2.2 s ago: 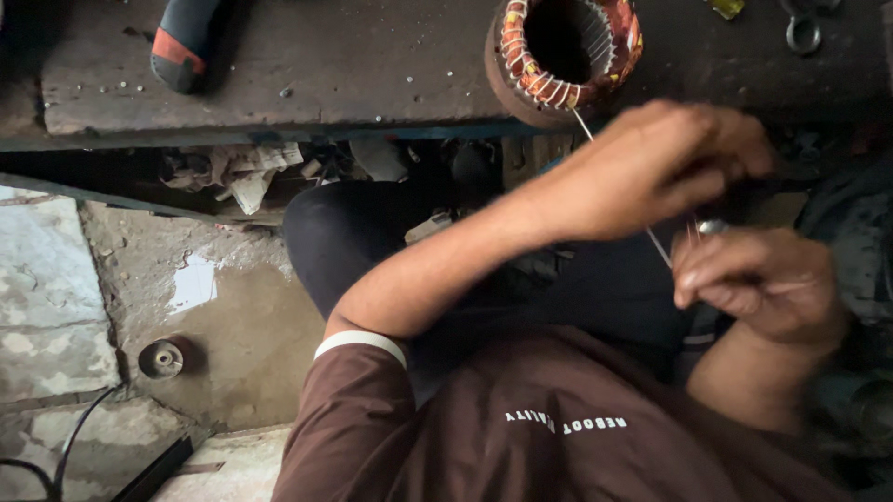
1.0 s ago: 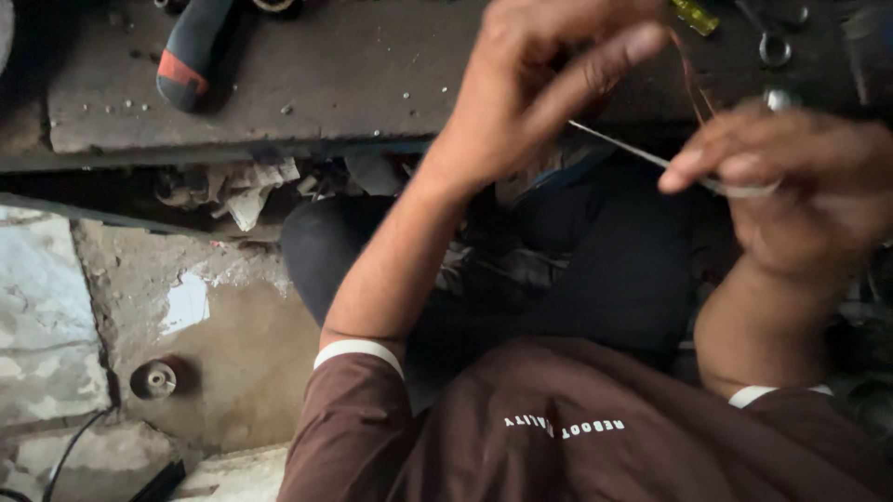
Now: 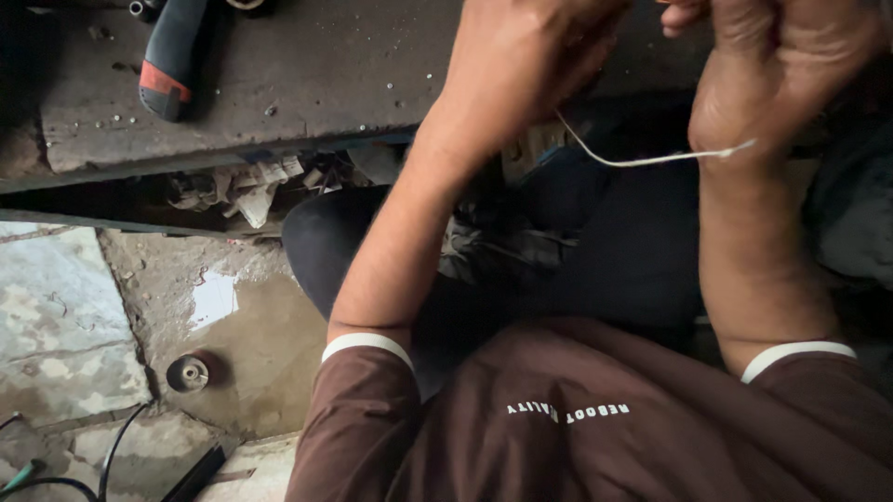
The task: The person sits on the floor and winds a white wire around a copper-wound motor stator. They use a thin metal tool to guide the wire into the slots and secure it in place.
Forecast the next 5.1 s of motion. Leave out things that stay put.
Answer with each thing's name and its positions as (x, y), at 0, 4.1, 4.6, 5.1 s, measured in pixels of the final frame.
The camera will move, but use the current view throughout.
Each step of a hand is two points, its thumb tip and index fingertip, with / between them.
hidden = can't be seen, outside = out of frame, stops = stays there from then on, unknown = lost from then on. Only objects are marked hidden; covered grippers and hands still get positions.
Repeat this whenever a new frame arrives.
white lacing string: (621, 163) (496, 121) (589, 123) (585, 109)
left hand: (604, 32)/(614, 3) (546, 26)/outside (601, 85)/(614, 59) (584, 73)/(607, 48)
right hand: (695, 11)/outside (542, 139)/(547, 128) (635, 193)/(635, 187) (606, 182)/(607, 169)

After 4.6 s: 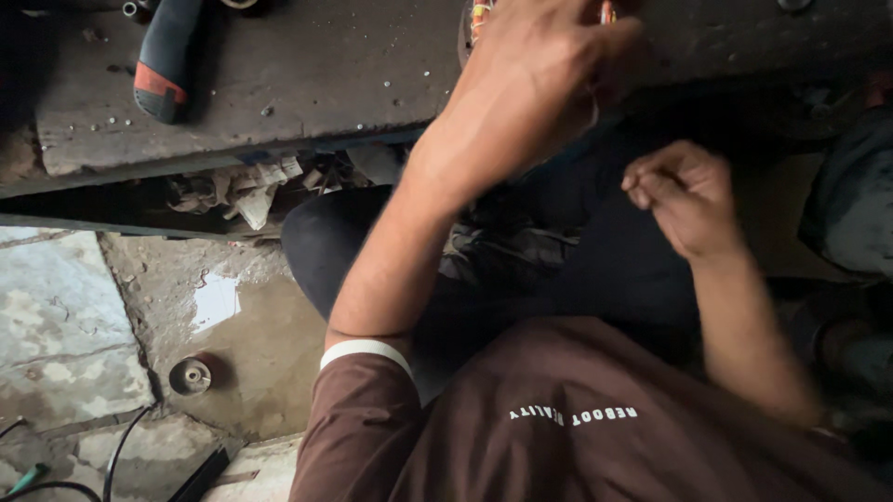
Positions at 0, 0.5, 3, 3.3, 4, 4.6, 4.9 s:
white lacing string: (594, 112) (590, 98) (568, 155) (563, 158) (559, 168) (562, 106) (553, 105)
left hand: (607, 72)/(621, 44) (588, 61)/(613, 33) unknown
right hand: (641, 183)/(641, 177) (612, 173)/(612, 160) (636, 179)/(636, 211) (632, 188)/(637, 219) (576, 235)/(569, 250) (699, 199)/(670, 173) (691, 177)/(661, 182)

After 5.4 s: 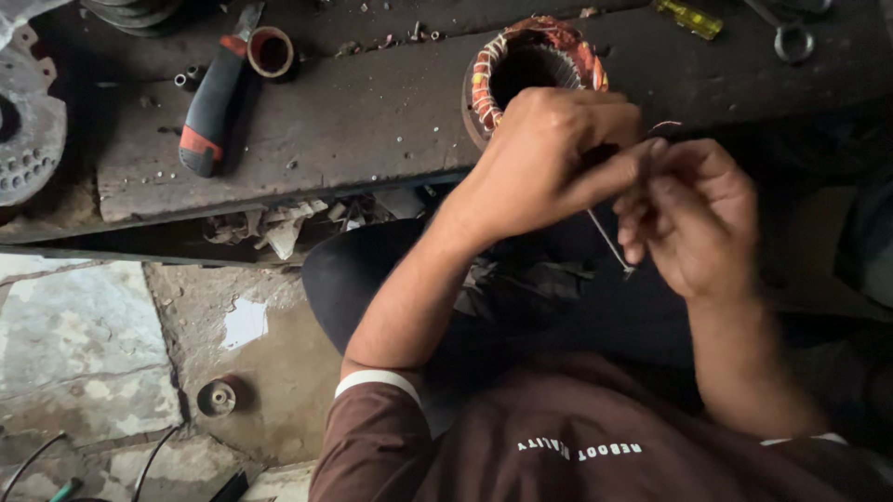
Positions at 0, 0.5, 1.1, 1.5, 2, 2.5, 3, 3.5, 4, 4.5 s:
white lacing string: (607, 237) (561, 252) (608, 214) (628, 215) (623, 205) (625, 204) (588, 185) (629, 182) (601, 161) (609, 130)
thin copper wire needle: (660, 128) (599, 219) (638, 150) (646, 145) (654, 138) (639, 126) (629, 111) (630, 146) (631, 180) (582, 97)
left hand: (652, 148)/(615, 155) (632, 113)/(590, 142) (606, 82)/(579, 110) (590, 124)/(597, 124) (611, 123)/(610, 76) (609, 130)/(617, 110) (602, 113)/(602, 110) (616, 100)/(588, 118) (604, 89)/(583, 95) (519, 51)/(499, 29)
right hand: (663, 177)/(665, 166) (615, 170)/(637, 152) (647, 190)/(659, 176) (722, 182)/(733, 155) (723, 179)/(720, 156) (718, 192)/(717, 144) (640, 159)/(651, 151) (662, 123)/(679, 108) (607, 98)/(619, 99) (580, 88)/(589, 86)

